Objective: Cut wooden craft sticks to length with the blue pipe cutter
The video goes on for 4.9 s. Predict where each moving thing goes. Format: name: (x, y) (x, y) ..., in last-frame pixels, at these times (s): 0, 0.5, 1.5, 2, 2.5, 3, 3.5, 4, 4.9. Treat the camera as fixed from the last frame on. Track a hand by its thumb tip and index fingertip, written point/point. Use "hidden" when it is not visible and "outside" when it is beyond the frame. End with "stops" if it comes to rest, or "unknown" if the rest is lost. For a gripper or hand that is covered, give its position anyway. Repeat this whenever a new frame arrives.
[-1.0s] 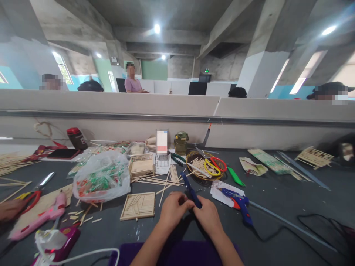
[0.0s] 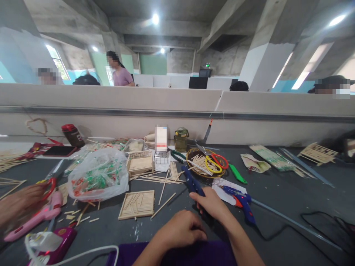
blue pipe cutter: (194, 187) (190, 195) (198, 209) (199, 209) (198, 202) (192, 198) (187, 193) (188, 195) (190, 197)
left hand: (204, 238)/(210, 240) (193, 202)/(197, 200) (195, 200)/(197, 206) (193, 200)/(196, 205) (192, 199)/(196, 203) (173, 189)/(177, 189) (174, 184)/(176, 187) (181, 188)/(181, 194) (184, 191)/(182, 200)
right hand: (191, 193)/(196, 202) (192, 204)/(193, 201) (219, 180)/(220, 199) (217, 184)/(220, 203) (197, 209)/(196, 201) (201, 213)/(193, 204) (189, 200)/(189, 182) (197, 204)/(192, 183) (199, 201)/(196, 181)

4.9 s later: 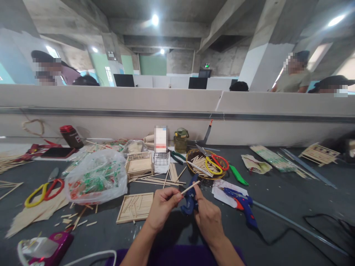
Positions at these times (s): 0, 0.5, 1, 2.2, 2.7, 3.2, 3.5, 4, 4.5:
blue pipe cutter: (190, 200) (191, 200) (201, 195) (196, 189) (191, 199) (211, 190) (192, 198) (190, 199) (189, 199)
wooden craft stick: (189, 188) (188, 186) (178, 177) (173, 182) (175, 181) (173, 178) (180, 176) (185, 180) (182, 176)
left hand: (184, 194)/(182, 203) (182, 192)/(183, 201) (173, 183)/(178, 187) (176, 184)/(178, 192) (175, 187)/(180, 193) (174, 183)/(176, 187) (179, 188)/(180, 187) (180, 188)/(182, 190) (180, 189)/(181, 190)
right hand: (199, 204)/(196, 184) (202, 207)/(196, 183) (197, 195)/(198, 186) (196, 199)/(194, 199) (180, 217)/(177, 197) (200, 198)/(198, 188) (195, 209)/(193, 190) (195, 213)/(192, 193) (194, 214)/(191, 195)

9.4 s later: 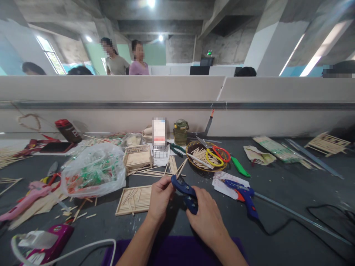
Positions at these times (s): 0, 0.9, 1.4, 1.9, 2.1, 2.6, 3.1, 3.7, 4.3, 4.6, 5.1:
wooden craft stick: (180, 170) (182, 171) (182, 174) (179, 175) (179, 175) (179, 175) (185, 176) (187, 176) (190, 179) (189, 179) (183, 178)
left hand: (178, 182)/(180, 180) (177, 181)/(181, 181) (177, 183)/(177, 183) (174, 185)/(175, 185) (175, 185)/(175, 185) (175, 184)/(176, 185) (178, 189)/(178, 189) (180, 186)/(182, 183) (179, 188)/(182, 190) (178, 187)/(181, 189) (176, 186)/(178, 187)
right hand: (192, 208)/(190, 190) (191, 207)/(188, 194) (189, 207)/(185, 207) (186, 206)/(182, 208) (186, 205)/(185, 205) (185, 205)/(185, 208) (186, 206)/(185, 200) (190, 205)/(189, 188) (188, 207)/(187, 194) (188, 206)/(185, 203) (186, 200)/(188, 202)

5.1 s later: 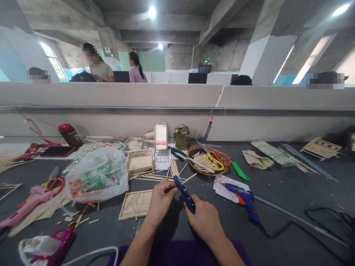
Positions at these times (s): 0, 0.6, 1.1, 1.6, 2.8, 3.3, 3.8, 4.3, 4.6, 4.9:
right hand: (189, 204)/(191, 205) (187, 203)/(188, 207) (186, 202)/(188, 204) (185, 202)/(187, 205) (184, 202)/(186, 207) (184, 201)/(186, 206) (191, 209)/(186, 205) (191, 212)/(187, 206) stops

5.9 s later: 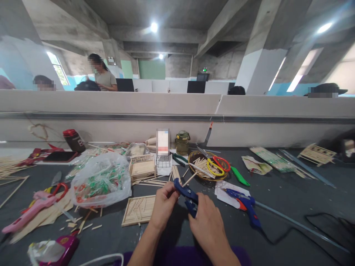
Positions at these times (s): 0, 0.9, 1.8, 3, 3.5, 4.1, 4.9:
blue pipe cutter: (189, 197) (191, 200) (194, 193) (189, 210) stops
wooden craft stick: (187, 181) (189, 185) (174, 185) (171, 182) (175, 183) (172, 181) (170, 178)
scissors with yellow and red handles: (215, 163) (215, 163) (215, 163) (215, 163) (210, 162) (194, 201) (191, 204)
left hand: (182, 191)/(185, 191) (180, 195)/(183, 195) (177, 188)/(177, 184) (174, 182)/(175, 184) (177, 184)/(178, 185) (172, 183)/(174, 180) (175, 187)/(177, 190)
right hand: (196, 212)/(194, 200) (189, 208)/(190, 211) (194, 207)/(193, 203) (225, 186)/(224, 189) (220, 165)/(216, 157) (191, 199)/(188, 183) (183, 206)/(183, 195)

